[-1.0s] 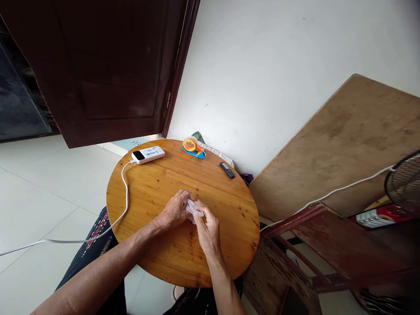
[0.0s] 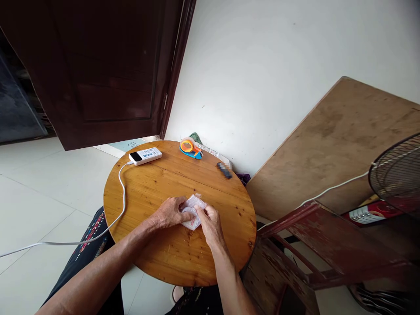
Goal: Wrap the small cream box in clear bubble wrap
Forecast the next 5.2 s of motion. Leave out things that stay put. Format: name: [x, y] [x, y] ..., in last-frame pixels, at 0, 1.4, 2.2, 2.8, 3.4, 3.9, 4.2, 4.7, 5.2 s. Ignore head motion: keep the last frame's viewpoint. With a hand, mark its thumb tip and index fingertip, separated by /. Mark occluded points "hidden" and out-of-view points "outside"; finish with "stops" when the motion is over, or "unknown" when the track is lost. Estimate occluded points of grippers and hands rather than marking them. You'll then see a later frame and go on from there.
left hand: [191, 215]/[185, 212] [186, 212]/[195, 201] [186, 212]/[192, 209] [189, 212]/[190, 208] [191, 211]/[188, 191] [189, 210]/[186, 207] [189, 209]/[185, 208] [189, 209]/[188, 205] [188, 208]/[187, 205]
right hand: [195, 205]/[194, 211] [193, 200]/[189, 197] [192, 202]/[189, 201] [193, 203]/[191, 209] [192, 208]/[190, 211] [189, 223]/[192, 204] [188, 221]/[190, 206] [191, 212]/[189, 207] [192, 209]/[189, 206]

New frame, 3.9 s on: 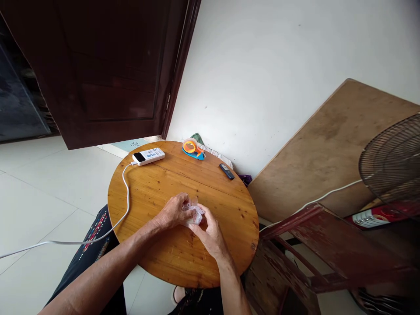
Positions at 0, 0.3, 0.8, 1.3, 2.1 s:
right hand: [192, 224]/[195, 205] [191, 222]/[193, 207] [195, 213]/[192, 209] [195, 210]/[192, 207] [198, 212]/[193, 207]

